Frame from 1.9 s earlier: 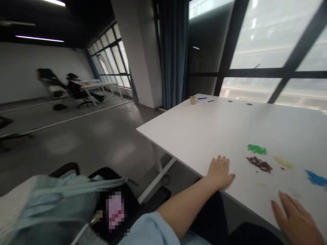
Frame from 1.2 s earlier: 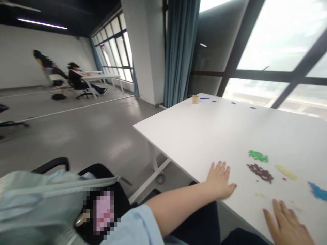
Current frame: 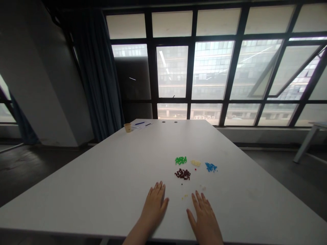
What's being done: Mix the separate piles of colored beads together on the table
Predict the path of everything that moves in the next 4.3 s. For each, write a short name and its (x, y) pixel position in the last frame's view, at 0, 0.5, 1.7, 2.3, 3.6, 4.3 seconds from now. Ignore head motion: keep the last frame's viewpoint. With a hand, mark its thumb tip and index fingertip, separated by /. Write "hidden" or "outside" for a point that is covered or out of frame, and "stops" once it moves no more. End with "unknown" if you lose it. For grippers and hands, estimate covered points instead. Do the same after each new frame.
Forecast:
green beads: (181, 161) (181, 161) (181, 161) (185, 161) hidden (156, 162)
dark brown beads: (183, 174) (183, 174) (186, 172) (186, 167) hidden (157, 170)
pale yellow beads: (196, 163) (196, 163) (196, 163) (191, 165) hidden (162, 163)
left hand: (167, 198)/(165, 186) (168, 199)/(165, 186) (193, 177)/(180, 159) (190, 167)/(183, 156) (162, 162)/(163, 158) (134, 156)/(136, 154)
right hand: (187, 210)/(192, 195) (187, 210)/(192, 195) (197, 174)/(204, 159) (188, 174)/(187, 157) (159, 170)/(160, 158) (160, 164)/(161, 156)

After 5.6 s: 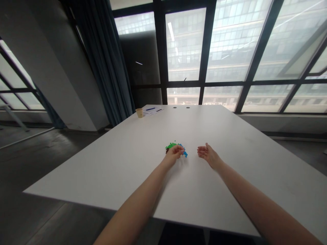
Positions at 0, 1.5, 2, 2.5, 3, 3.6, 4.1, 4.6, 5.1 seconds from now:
green beads: (172, 146) (173, 147) (174, 147) (174, 149) (173, 149) (176, 151) (176, 151) (176, 146) (174, 151)
dark brown beads: (167, 151) (174, 154) (176, 153) (174, 152) (175, 156) (176, 154) (175, 157) (175, 159) (171, 159)
blue beads: (183, 151) (183, 149) (180, 144) (181, 149) (182, 155) hidden hidden (189, 151) (185, 155)
left hand: (185, 152)/(183, 151) (167, 146)/(165, 143) (171, 147)/(173, 142) (171, 146)/(173, 142) (172, 146)/(169, 143) (174, 148)/(175, 147) (174, 147)/(173, 149) (174, 147)/(175, 149) (164, 144)/(165, 144)
right hand: (205, 144)/(200, 148) (200, 159)/(199, 152) (172, 159)/(174, 140) (170, 156)/(168, 145) (175, 165)/(175, 146) (173, 155)/(173, 148) (175, 153)/(177, 150) (175, 151)/(174, 152) (187, 148)/(188, 148)

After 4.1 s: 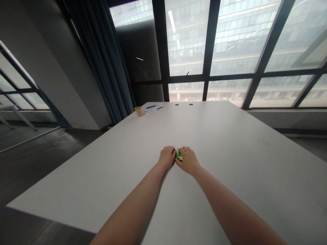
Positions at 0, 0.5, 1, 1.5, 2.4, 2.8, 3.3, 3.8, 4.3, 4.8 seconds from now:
dark brown beads: (177, 162) (177, 165) (172, 165) (171, 165) (173, 170) (174, 171) (172, 163) (171, 165) stops
pale yellow beads: (180, 158) (181, 160) (182, 162) (179, 163) (176, 170) (178, 169) (177, 164) stops
blue beads: hidden (194, 156) (188, 160) (183, 160) (179, 161) (180, 163) (177, 159) (179, 160) (183, 161) (180, 162)
left hand: (176, 151)/(175, 153) (176, 151)/(177, 153) (165, 148)/(165, 148) (172, 171)/(169, 161) (171, 157)/(170, 150) (174, 153)/(169, 145) (174, 149)/(178, 144) (173, 146)/(175, 141) (160, 139)/(167, 139) unknown
right hand: (177, 158)/(179, 155) (177, 156)/(175, 157) (190, 152)/(192, 152) (181, 173)/(183, 159) (185, 152)/(179, 148) (177, 159)/(177, 148) (171, 165)/(175, 148) (176, 152)/(173, 147) (182, 147)/(177, 147) (175, 156)/(172, 150)

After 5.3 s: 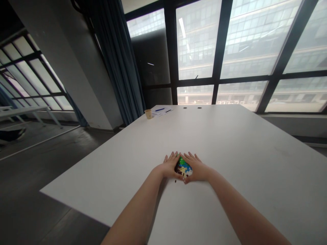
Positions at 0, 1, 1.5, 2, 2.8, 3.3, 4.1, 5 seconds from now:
blue beads: (188, 167) (190, 175) (192, 177) (192, 175) (195, 177) (195, 177) (191, 172) (192, 167)
left hand: (184, 181)/(182, 155) (181, 159)/(185, 157) (180, 153)/(181, 152) (181, 184)/(176, 155) (181, 164)/(183, 163) (180, 163)/(183, 159) (174, 174)/(177, 167) (189, 171)/(183, 151)
right hand: (185, 185)/(181, 155) (185, 157)/(180, 152) (186, 155)/(180, 156) (197, 186)/(191, 162) (193, 160)/(187, 160) (211, 173)/(206, 168) (196, 184)/(193, 179) (186, 179)/(186, 152)

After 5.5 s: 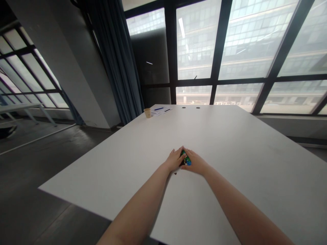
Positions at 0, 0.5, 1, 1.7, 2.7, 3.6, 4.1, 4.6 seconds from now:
dark brown beads: (182, 162) hidden hidden (180, 168) (179, 168) (179, 165) (180, 167) (179, 164)
left hand: (186, 155)/(184, 147) (183, 154)/(185, 154) (183, 153)/(183, 158) (181, 148)/(183, 153) (180, 144)/(182, 147) (177, 166)/(181, 163) (177, 159)/(183, 158) (179, 168)/(176, 159)
right hand: (182, 168)/(182, 148) (183, 163)/(182, 156) (184, 160)/(184, 158) (184, 153)/(184, 155) (196, 142)/(194, 148) (189, 169)/(188, 162) (189, 158)/(183, 157) (195, 175)/(193, 161)

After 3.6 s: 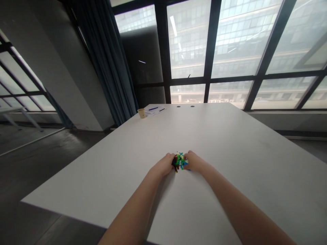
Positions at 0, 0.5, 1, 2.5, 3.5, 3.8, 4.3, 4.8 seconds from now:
left hand: (173, 166)/(177, 162) (173, 159)/(179, 157) (175, 168)/(172, 158) (174, 154)/(170, 153) (175, 160)/(180, 157) (185, 167)/(181, 147) (191, 172)/(185, 147) (191, 168)/(185, 147)
right hand: (185, 168)/(184, 161) (185, 157)/(179, 156) (191, 173)/(189, 159) (181, 175)/(179, 172) (186, 161)/(184, 159) (190, 151)/(184, 150) (184, 156)/(180, 150) (188, 151)/(185, 148)

